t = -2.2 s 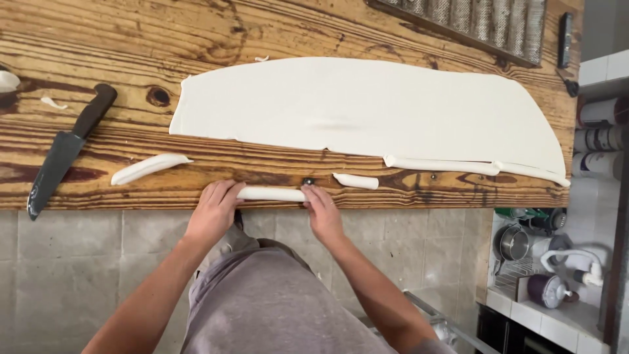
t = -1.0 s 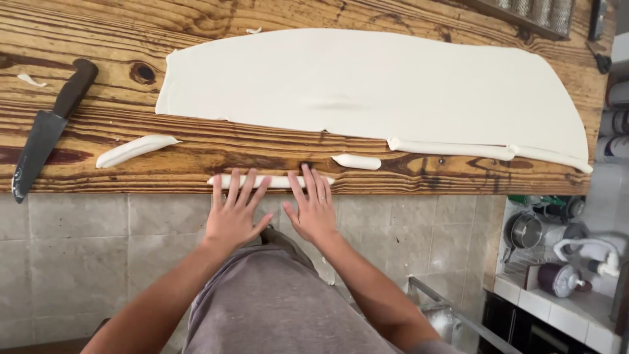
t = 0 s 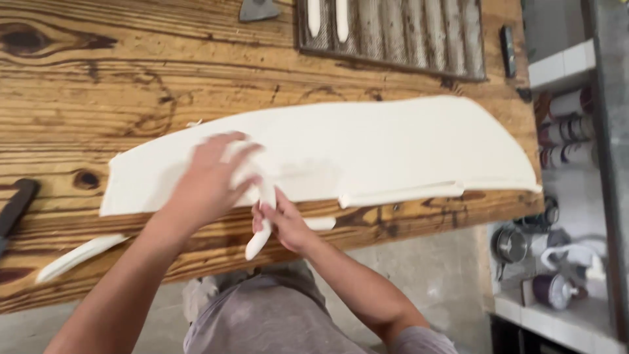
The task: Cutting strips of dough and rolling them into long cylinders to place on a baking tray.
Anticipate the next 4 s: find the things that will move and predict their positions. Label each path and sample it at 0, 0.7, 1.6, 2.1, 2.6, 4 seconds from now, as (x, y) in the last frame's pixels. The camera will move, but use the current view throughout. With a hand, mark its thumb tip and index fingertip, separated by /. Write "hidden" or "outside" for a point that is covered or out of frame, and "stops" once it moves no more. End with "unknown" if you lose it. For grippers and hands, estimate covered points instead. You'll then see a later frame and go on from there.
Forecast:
medium tapered dough roll: (265, 202) outside (280, 183) (133, 239) outside hidden
creased dough strip: (81, 255) (81, 255) (81, 255) (89, 237) outside hidden
short pointed dough roll: (316, 224) (316, 224) (316, 224) (295, 221) (94, 214) hidden
left hand: (249, 184)/(253, 156) (200, 212)/(177, 206) (281, 195)/(269, 178) (110, 248)/(98, 240) outside (364, 200)/(349, 178)
right hand: (264, 203)/(260, 192) outside (296, 181)/(282, 173) (301, 230)/(300, 215) (84, 235)/(82, 197) (430, 194)/(435, 173)

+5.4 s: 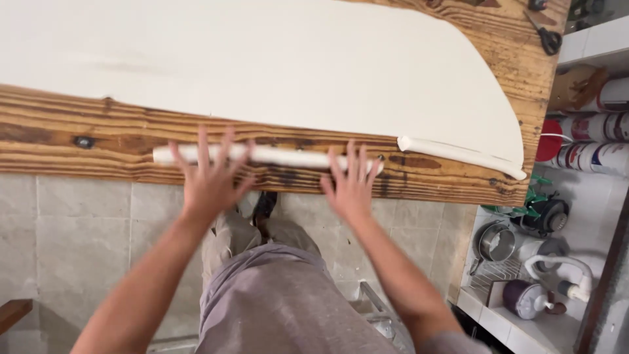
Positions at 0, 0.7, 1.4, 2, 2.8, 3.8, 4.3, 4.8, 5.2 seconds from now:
long dough roll: (269, 156) (267, 147) (266, 165) (265, 174) (263, 159) (266, 169) (268, 165) (265, 153) (263, 145)
left hand: (253, 172)/(253, 137) (216, 135)/(200, 98) (213, 173)/(204, 142) (197, 151)/(208, 129) (208, 127)/(209, 96) (221, 141)/(223, 127) (215, 152)/(214, 128) (218, 142)/(208, 101) (197, 115)/(205, 83)
right hand: (321, 176)/(331, 148) (349, 154)/(361, 129) (347, 178)/(352, 154) (375, 153)/(358, 133) (347, 121)/(357, 96) (350, 170)/(355, 150) (371, 159)/(361, 139) (356, 161)/(360, 129) (366, 136)/(370, 114)

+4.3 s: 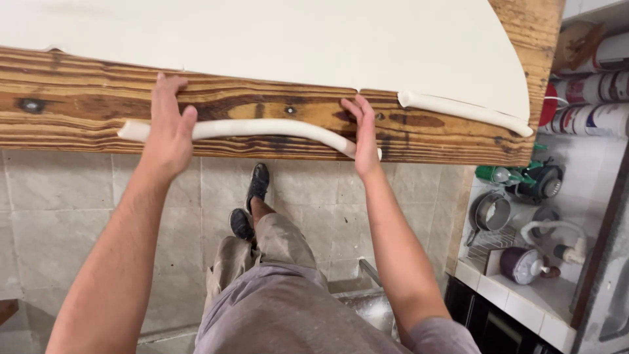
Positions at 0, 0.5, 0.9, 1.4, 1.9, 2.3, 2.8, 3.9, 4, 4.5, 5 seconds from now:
long dough roll: (255, 127) (251, 110) (247, 101) (251, 111) (251, 106) (252, 106) (258, 115) (255, 82) (261, 98) (273, 98) (281, 102)
left hand: (191, 109)/(188, 83) (193, 96)/(177, 49) (163, 59)/(170, 24) (184, 95)/(191, 74) (181, 77)/(186, 42) (195, 93)/(192, 53) (183, 89)/(190, 59) (177, 60)/(171, 24) (184, 83)/(168, 44) (172, 74)/(165, 45) (171, 91)/(156, 62)
right hand: (372, 116)/(358, 95) (356, 115)/(358, 82) (365, 86)/(368, 61) (358, 114)/(358, 88) (360, 96)/(365, 69) (353, 107)/(372, 72) (369, 100)/(382, 72) (379, 84)/(392, 58) (383, 94)/(391, 70) (371, 74)/(374, 51) (387, 112)/(385, 105)

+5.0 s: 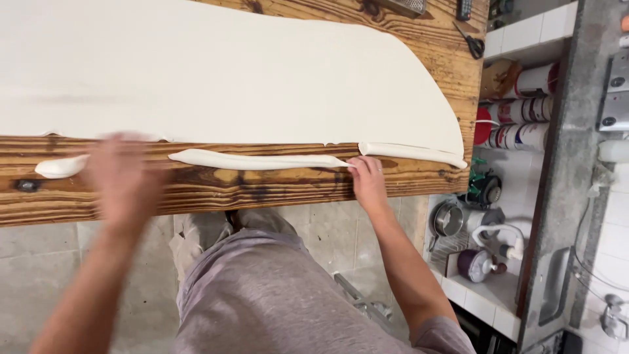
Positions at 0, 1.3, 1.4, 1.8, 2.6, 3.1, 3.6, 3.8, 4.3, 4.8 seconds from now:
long dough roll: (260, 162) (252, 163) (257, 163) (261, 157) (260, 162) (266, 157) (267, 154) stops
teardrop-shaped dough scrap: (61, 167) (78, 169) (78, 169) (68, 170) hidden hidden hidden hidden hidden hidden
small dough nub: (366, 167) (353, 179) (328, 185) hidden hidden hidden hidden hidden hidden hidden
left hand: (163, 164)/(148, 139) (320, 177)/(323, 161) (285, 183)/(292, 172) (93, 176)/(84, 164) (201, 170)/(197, 153) (223, 157)/(214, 124) (232, 147)/(217, 114) (245, 169)/(250, 135) (282, 158)/(285, 127) (269, 163)/(278, 134)
right hand: (351, 166)/(348, 160) (346, 175)/(346, 168) (321, 188)/(324, 171) (313, 171)/(322, 150) (316, 170)/(326, 152) (311, 154)/(324, 127) (310, 162)/(322, 133) (306, 172)/(304, 140) (290, 158)/(292, 127) (293, 161)/(293, 132)

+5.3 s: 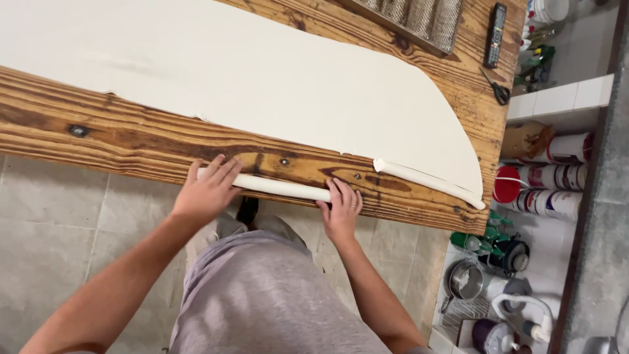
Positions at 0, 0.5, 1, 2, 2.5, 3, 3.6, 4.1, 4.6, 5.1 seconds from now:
long dough roll: (275, 186) (270, 189) (254, 114) outside outside outside outside outside (267, 159) (258, 162)
left hand: (241, 192)/(244, 174) (232, 208)/(242, 190) (243, 139)/(247, 132) outside outside outside outside outside (210, 168)/(210, 160) (193, 166)/(193, 156)
right hand: (315, 202)/(325, 181) (323, 168)/(320, 159) (296, 62)/(271, 66) outside outside unknown

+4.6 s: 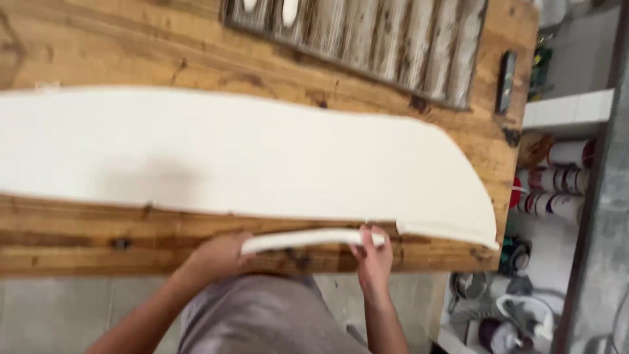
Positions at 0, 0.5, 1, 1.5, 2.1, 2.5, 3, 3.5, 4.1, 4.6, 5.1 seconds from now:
long dough roll: (305, 237) (300, 250) (294, 254) (278, 247) (286, 263) (287, 258) (290, 245) (307, 244) (284, 252) (289, 247) (301, 259)
left hand: (255, 257)/(252, 245) (240, 258)/(238, 248) (236, 264)/(233, 255) (235, 259)/(231, 238) (229, 270)/(232, 267) (233, 273)/(233, 273) (242, 267)/(244, 252) (244, 248)/(245, 237) (242, 273)/(245, 258) (240, 261)/(240, 242) (235, 272)/(237, 264)
right hand: (368, 236)/(373, 232) (287, 248)/(276, 236) (247, 228)/(226, 226) (217, 241)/(216, 219) (252, 234)/(239, 219) (250, 234)/(235, 222) (222, 258)/(225, 226) (231, 224)/(228, 202) (241, 250)/(242, 221) (231, 227)/(227, 204) (243, 254)/(237, 232)

